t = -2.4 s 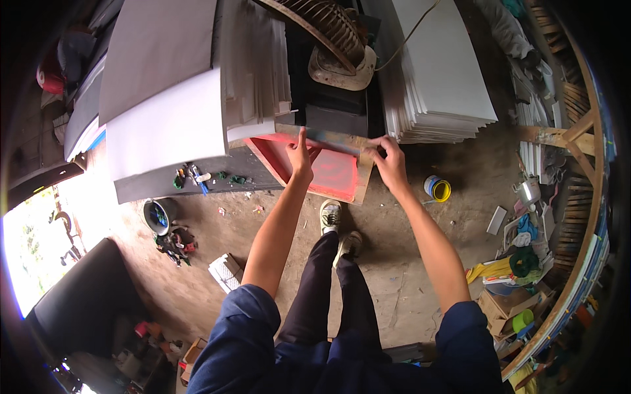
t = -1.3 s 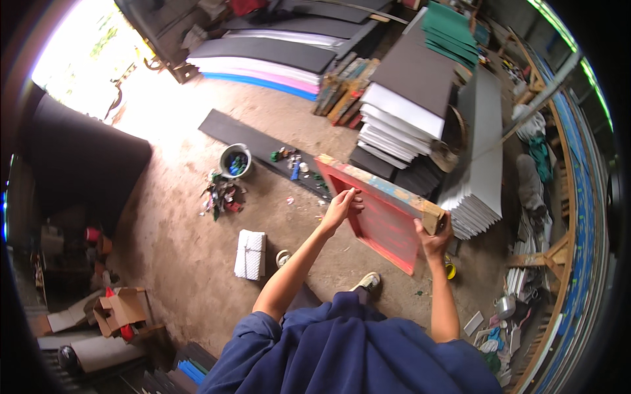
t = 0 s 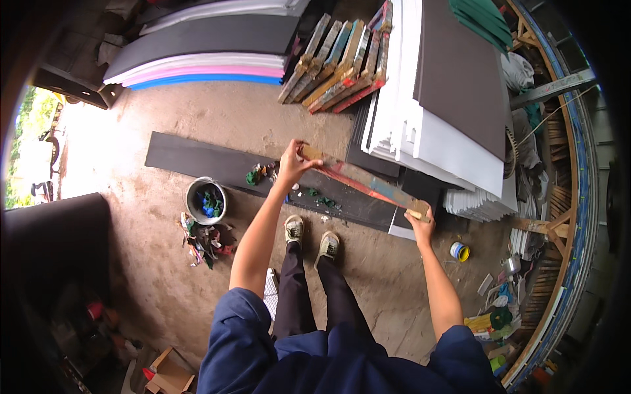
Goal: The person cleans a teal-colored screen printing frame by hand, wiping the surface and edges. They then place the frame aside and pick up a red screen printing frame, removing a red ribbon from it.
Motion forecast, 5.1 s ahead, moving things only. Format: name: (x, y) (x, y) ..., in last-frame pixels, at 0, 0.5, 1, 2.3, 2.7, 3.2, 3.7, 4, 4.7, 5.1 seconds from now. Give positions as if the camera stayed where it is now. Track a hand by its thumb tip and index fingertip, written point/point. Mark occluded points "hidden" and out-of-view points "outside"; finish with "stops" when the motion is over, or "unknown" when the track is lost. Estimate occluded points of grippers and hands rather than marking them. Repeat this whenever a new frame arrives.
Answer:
red wooden screen printing frame: (363, 183) (357, 170) (354, 163) stops
tied white foam bundle: (270, 294) (270, 294) (270, 294) (270, 294) (272, 291) (288, 273) (293, 258) stops
left hand: (322, 162)/(305, 145) (326, 142)/(311, 129) (323, 129)/(306, 114) (277, 320)/(273, 325) (265, 309)/(270, 311) (269, 289)/(266, 292) (258, 240)/(255, 236) (279, 219)/(278, 214) (291, 187)/(289, 175) (294, 185)/(290, 171)
right hand: (406, 214)/(419, 202) (401, 189)/(405, 186) (413, 178)/(419, 181) (273, 273)/(271, 267) (272, 276)/(269, 262) (299, 248)/(299, 236) (343, 247)/(343, 243) (330, 226)/(329, 223) (335, 204)/(333, 203) (340, 194)/(337, 192)

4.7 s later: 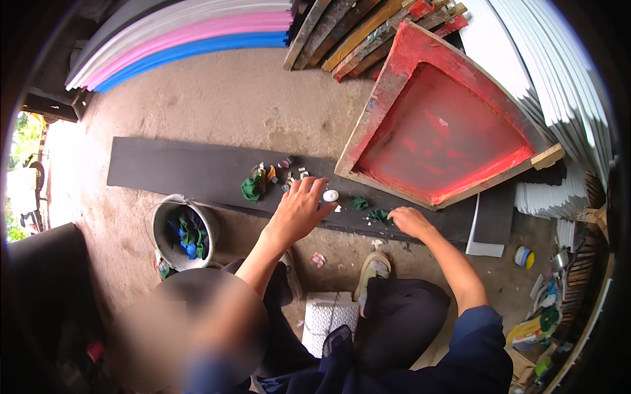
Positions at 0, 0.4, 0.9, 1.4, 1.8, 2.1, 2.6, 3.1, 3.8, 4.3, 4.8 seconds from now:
red wooden screen printing frame: (441, 130) (441, 130) (441, 130) (441, 130) (432, 138) (430, 139) (430, 139) (439, 141) (433, 128) (438, 143) (449, 175)
dark green rag: (380, 216) (380, 216) (380, 216) (377, 214) (434, 196) (425, 195) (379, 176) (366, 168) (428, 172) (474, 177) (591, 200)
left hand: (331, 204)/(325, 177) (340, 199)/(328, 169) (318, 165)/(307, 142) (329, 157)/(331, 132) (336, 165)/(336, 142) (339, 160)/(335, 145) (338, 159)/(335, 146) (340, 163)/(338, 147) (338, 160)/(338, 141) (386, 27)/(378, 20) (395, 66)/(384, 50)
right hand: (395, 220)/(390, 217) (405, 204)/(400, 199) (434, 207)/(431, 202) (380, 213)/(387, 206) (430, 193)/(433, 191) (417, 196)/(419, 191) (371, 181)/(372, 172) (360, 171)/(361, 164) (418, 198)/(415, 192) (475, 174)/(474, 167) (573, 182)/(578, 175)

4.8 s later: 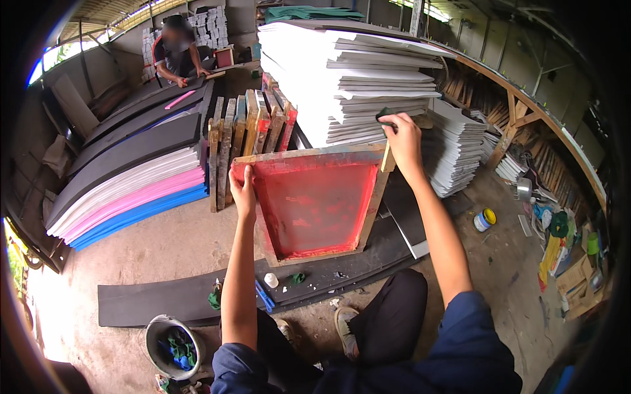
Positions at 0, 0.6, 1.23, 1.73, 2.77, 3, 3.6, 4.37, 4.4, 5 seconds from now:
dark green rag: (385, 116) hidden hidden hidden hidden (233, 157) (282, 150) (326, 146) (327, 146) (358, 144)
left hand: (246, 167)/(241, 163) (250, 168)/(241, 165) (251, 167)/(246, 165) (247, 169)/(241, 165) (238, 170)/(242, 163) (237, 167)/(243, 160) (233, 163)/(240, 156) (252, 168)/(239, 163) (253, 168)/(240, 163) (253, 163)/(239, 159)
right hand: (386, 127)/(384, 120) (379, 157)/(380, 149) (352, 157)/(344, 145) (285, 172)/(277, 154) (243, 164)/(235, 158) (252, 171)/(243, 161) (297, 162)/(290, 157) (349, 169)/(338, 151) (362, 168)/(352, 150) (369, 154)/(365, 148)

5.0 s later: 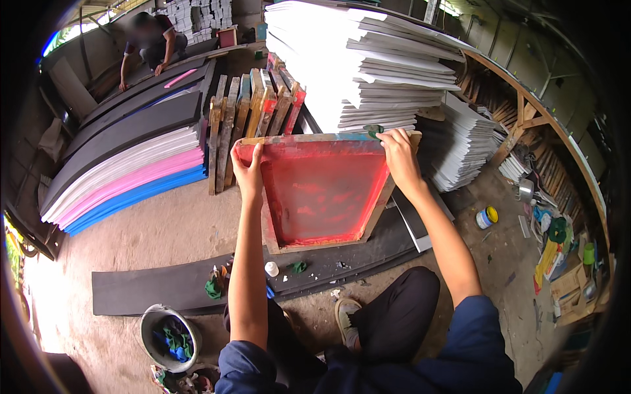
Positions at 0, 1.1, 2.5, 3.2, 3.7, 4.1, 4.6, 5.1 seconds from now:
red wooden screen printing frame: (320, 193) (320, 193) (320, 183) (320, 183) (323, 180) stops
dark green rag: (374, 131) (334, 142) (350, 258) stops
left hand: (259, 145)/(243, 141) (258, 153)/(243, 141) (262, 216)/(261, 195) (245, 261)/(246, 249) (278, 254)/(271, 232) (280, 251)/(266, 233) (280, 251)/(266, 233) (279, 250)/(270, 229)
right hand: (385, 143)/(380, 136) (343, 157)/(337, 156) (376, 233)/(377, 230) (317, 235)/(317, 232) (284, 250)/(286, 243) (285, 244)/(286, 242) (288, 239)/(290, 239) (290, 244)/(288, 243)

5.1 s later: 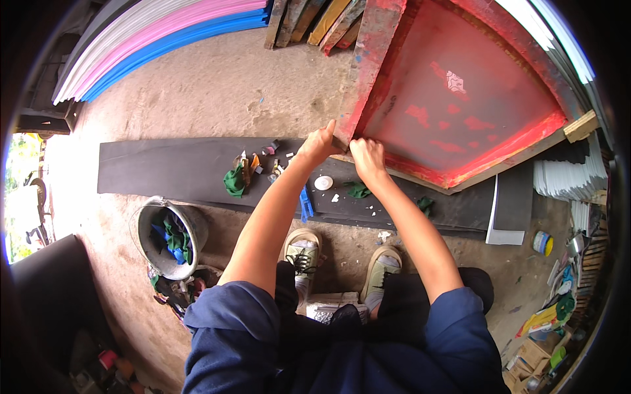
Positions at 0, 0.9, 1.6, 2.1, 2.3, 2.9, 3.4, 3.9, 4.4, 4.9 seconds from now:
red wooden screen printing frame: (454, 97) (456, 98) (455, 99) (456, 97) (463, 100) (463, 102) (466, 104) (466, 104) (471, 106) (474, 115)
long red tape ribbon: hidden hidden hidden (355, 147) (366, 150) (366, 144) (377, 146) (377, 149) (372, 139) (394, 142)
small tan tape scrap: hidden (398, 160) (370, 197) stops
left hand: (342, 152)/(339, 120) (342, 152)/(334, 119) (343, 156)/(333, 125) (342, 157)/(335, 121) (350, 160)/(343, 127) (356, 158)/(349, 125) (354, 159)/(349, 128) (349, 157)/(349, 133) (355, 137)/(348, 112) (357, 136)/(353, 111)
right hand: (359, 152)/(357, 150) (398, 154)/(403, 155) (356, 153)/(357, 154) (364, 149)/(368, 151) (373, 151)/(378, 153) (364, 155)/(371, 151) (384, 155)/(390, 156) (377, 161)/(384, 141) (382, 144)/(380, 144) (401, 150)/(402, 144)

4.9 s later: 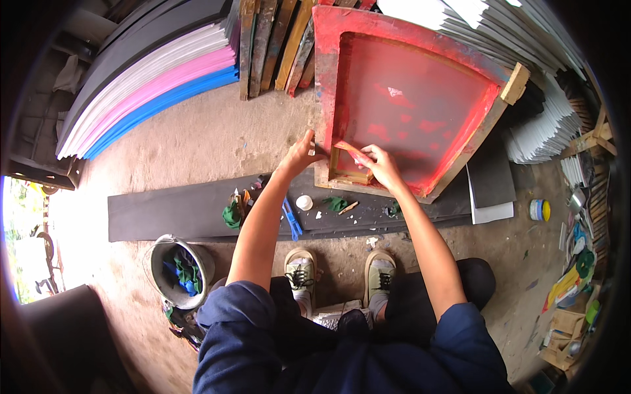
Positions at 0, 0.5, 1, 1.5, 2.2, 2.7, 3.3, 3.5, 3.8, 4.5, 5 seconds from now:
red wooden screen printing frame: (406, 108) (408, 106) (405, 111) (411, 118) (395, 108) (387, 103) (395, 116) (388, 122) (405, 133) (407, 124) (407, 122)
long red tape ribbon: (352, 154) (347, 145) (361, 144) (368, 154) (347, 147) (346, 145) (367, 144) (367, 144) (338, 152) (365, 154) (381, 121)
left hand: (323, 158)/(315, 138) (324, 124)/(314, 116) (311, 107)/(315, 118) (309, 117)/(314, 116) (283, 124)/(296, 122) (286, 77)/(292, 87) (285, 92)/(294, 93) (281, 102)/(291, 100) (268, 89)/(267, 75) (270, 30)/(282, 48) (273, 26)/(282, 46)
right hand: (359, 159)/(360, 154) (348, 149)/(354, 137) (367, 141)/(373, 144) (387, 150)/(387, 136) (334, 120)/(337, 123) (335, 116)/(336, 120) (413, 140)/(408, 136) (385, 125)/(387, 114) (315, 94)/(331, 93) (327, 84)/(332, 94) (371, 103)/(370, 117)

